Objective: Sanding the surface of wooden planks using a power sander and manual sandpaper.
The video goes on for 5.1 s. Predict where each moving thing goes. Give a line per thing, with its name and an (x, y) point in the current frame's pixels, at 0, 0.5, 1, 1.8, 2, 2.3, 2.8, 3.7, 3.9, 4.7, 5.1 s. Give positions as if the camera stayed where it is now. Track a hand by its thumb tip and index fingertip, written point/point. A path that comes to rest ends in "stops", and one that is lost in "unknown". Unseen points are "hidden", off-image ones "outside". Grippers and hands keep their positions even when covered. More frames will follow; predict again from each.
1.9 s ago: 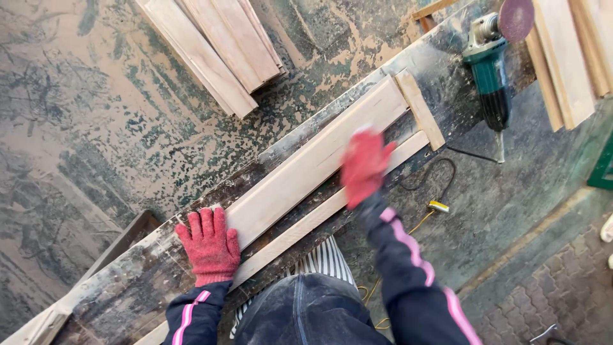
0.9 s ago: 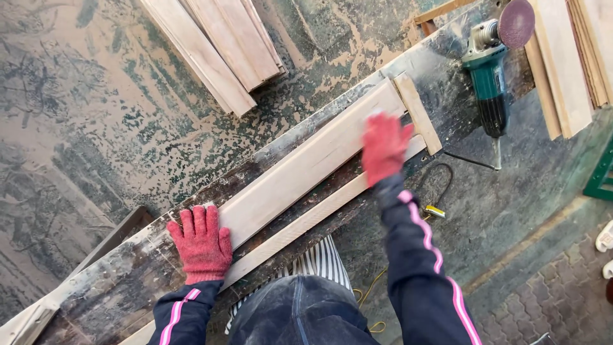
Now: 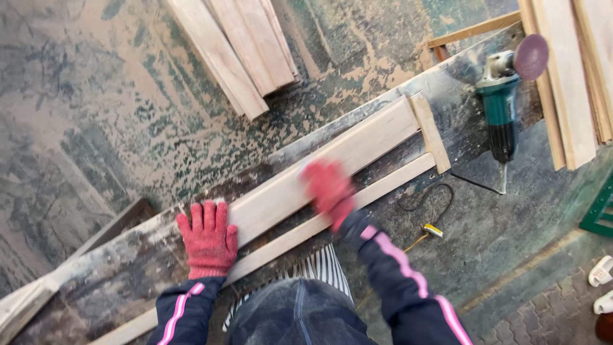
pale wooden plank: (316, 171) (319, 175) (313, 182) (314, 178) (316, 181) (319, 179) (299, 179) (315, 197) (298, 217) (269, 260) (289, 247)
small piece of sandpaper: hidden hidden hidden (226, 234) (318, 183) (207, 238) hidden hidden (159, 261) (168, 287) (199, 295)
left hand: (235, 226)/(224, 203) (235, 239)/(208, 215) (227, 256)/(189, 224) (230, 258)/(194, 220) (230, 261)/(197, 219) (225, 254)/(195, 219) (199, 222)/(175, 230) (150, 232)/(177, 198) (134, 255)/(166, 217) (117, 273)/(147, 241) (128, 274)/(158, 243)
right hand: (310, 182)/(308, 174) (255, 217)/(247, 203) (230, 237)/(219, 223) (242, 239)/(235, 230) (296, 207)/(293, 190) (225, 243)/(216, 233) (329, 171)/(334, 160) (265, 225)/(265, 200) (173, 307)/(163, 261) (175, 343)/(170, 290) (215, 342)/(198, 302)

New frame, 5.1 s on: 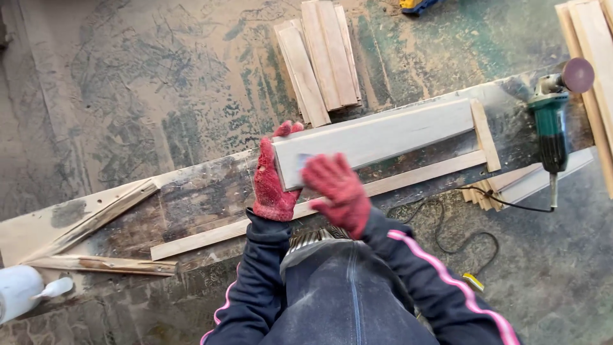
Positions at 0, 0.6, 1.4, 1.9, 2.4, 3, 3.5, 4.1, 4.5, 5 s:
pale wooden plank: (375, 140) (376, 143) (368, 153) (351, 167) (350, 165) (342, 171) (337, 169) (339, 165) (345, 158) (344, 155)
small piece of sandpaper: (306, 163) (331, 168) hidden hidden (423, 122) (398, 125) (370, 129) (393, 126) (406, 124) (419, 122)
left hand: (259, 140)/(282, 126) (256, 141)/(288, 125) (301, 182)/(278, 148) (290, 216)/(267, 176) (294, 215)/(268, 175) (283, 213)/(256, 176) (280, 213)/(255, 175) (279, 204)/(254, 170) (288, 196)/(265, 158) (286, 198)/(265, 165)
right hand: (306, 208)/(303, 170) (328, 209)/(320, 177) (387, 147)/(386, 134) (409, 139)/(407, 129) (416, 131)/(415, 122) (398, 145)/(396, 128) (381, 158)/(374, 126) (398, 147)/(397, 132) (418, 137)/(417, 125) (415, 132)/(417, 120)

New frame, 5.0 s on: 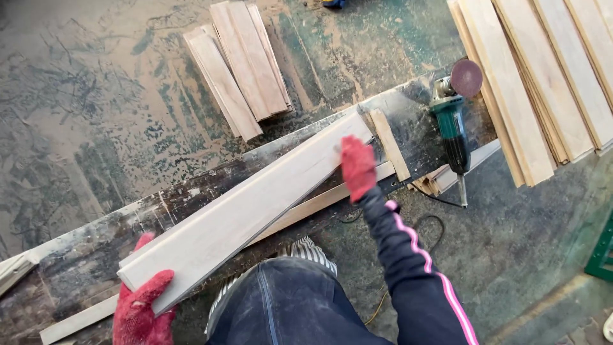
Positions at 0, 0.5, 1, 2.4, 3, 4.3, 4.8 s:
pale wooden plank: (249, 207) (253, 202) (258, 200) (253, 204) (263, 205) (269, 199) (256, 204)
small piece of sandpaper: (340, 148) hidden hidden (320, 170) hidden (302, 185) (244, 220)
left hand: (171, 280)/(153, 238) (174, 274)/(154, 230) (176, 269)/(158, 227) (178, 268)/(164, 222) (181, 263)/(167, 223) (192, 253)/(172, 221) (184, 255)/(166, 219)
right hand: (338, 158)/(337, 145) (347, 153)/(349, 140) (306, 202)/(303, 185) (319, 184)/(314, 170) (296, 189)/(295, 164) (287, 227)/(292, 194) (254, 238)/(249, 225)

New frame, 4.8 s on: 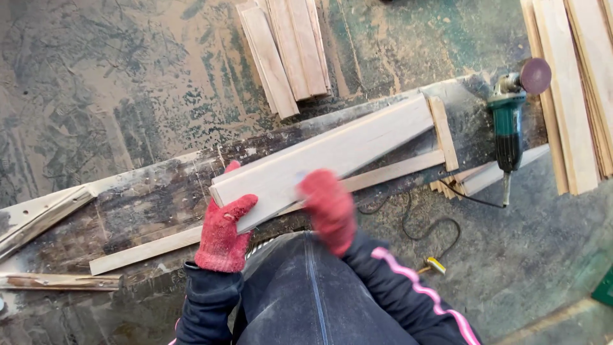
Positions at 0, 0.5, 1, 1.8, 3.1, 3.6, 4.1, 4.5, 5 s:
pale wooden plank: (324, 160) (325, 160) (328, 155) (327, 165) (358, 137) (359, 139) (353, 137) (353, 140) (349, 143)
small piece of sandpaper: (302, 178) (334, 164) (368, 149) (378, 124) (396, 113) (410, 97) (398, 76) (400, 79) (396, 98)
left hand: (255, 200)/(232, 167) (258, 202)/(235, 168) (260, 206)/(238, 171) (236, 216)/(208, 213) (351, 162)/(336, 135) (352, 162)/(337, 135) (348, 156)/(335, 135) stops
right hand: (310, 196)/(306, 183) (327, 179)/(333, 169) (353, 165)/(353, 157) (372, 137)/(375, 124) (401, 131)/(400, 114) (396, 111)/(403, 99) (385, 94)/(394, 78) (389, 97)/(397, 82) (382, 113)/(394, 96)

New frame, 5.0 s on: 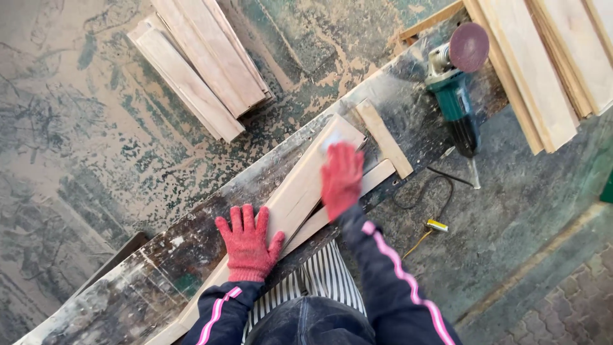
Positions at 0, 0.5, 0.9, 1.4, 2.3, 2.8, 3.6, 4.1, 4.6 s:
pale wooden plank: (283, 216) (286, 215) (286, 217) (276, 225) (271, 225) (288, 210) (295, 207) (291, 206) (280, 204)
small piece of sandpaper: (335, 142) (334, 159) (336, 161) (280, 209) (328, 134) (345, 121) (319, 190) (352, 151) (337, 154)
left hand: (282, 234)/(265, 210) (282, 236)/(265, 212) (282, 236)/(265, 211) (266, 240)/(251, 216) (240, 306)/(205, 273) (249, 299)/(215, 268) (247, 297)/(215, 261) (246, 297)/(215, 263) (241, 298)/(209, 270)
right hand: (323, 162)/(332, 141) (323, 177)/(334, 157) (327, 177)/(335, 158) (280, 226)/(281, 208) (317, 157)/(325, 133) (339, 142)/(342, 125) (319, 196)/(320, 198) (342, 163)/(345, 157) (321, 180)/(332, 158)

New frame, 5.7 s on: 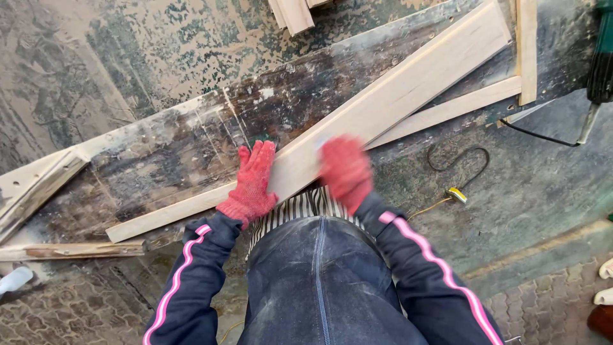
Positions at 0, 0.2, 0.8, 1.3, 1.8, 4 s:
pale wooden plank: (388, 103) (390, 106) (388, 114) (363, 108) (320, 101) hidden
small piece of sandpaper: (324, 146) (356, 127) (418, 84) (354, 98) (460, 24) (370, 43)
left hand: (273, 198)/(273, 146) (274, 198)/(277, 150) (277, 195)/(260, 158) (291, 193)/(271, 146) (269, 200)/(248, 154) (407, 135)/(388, 123)
right hand: (333, 157)/(335, 138) (352, 144)/(354, 141) (399, 107)/(411, 91) (361, 128)/(367, 113) (476, 79)/(526, 45) (494, 60)/(499, 59)

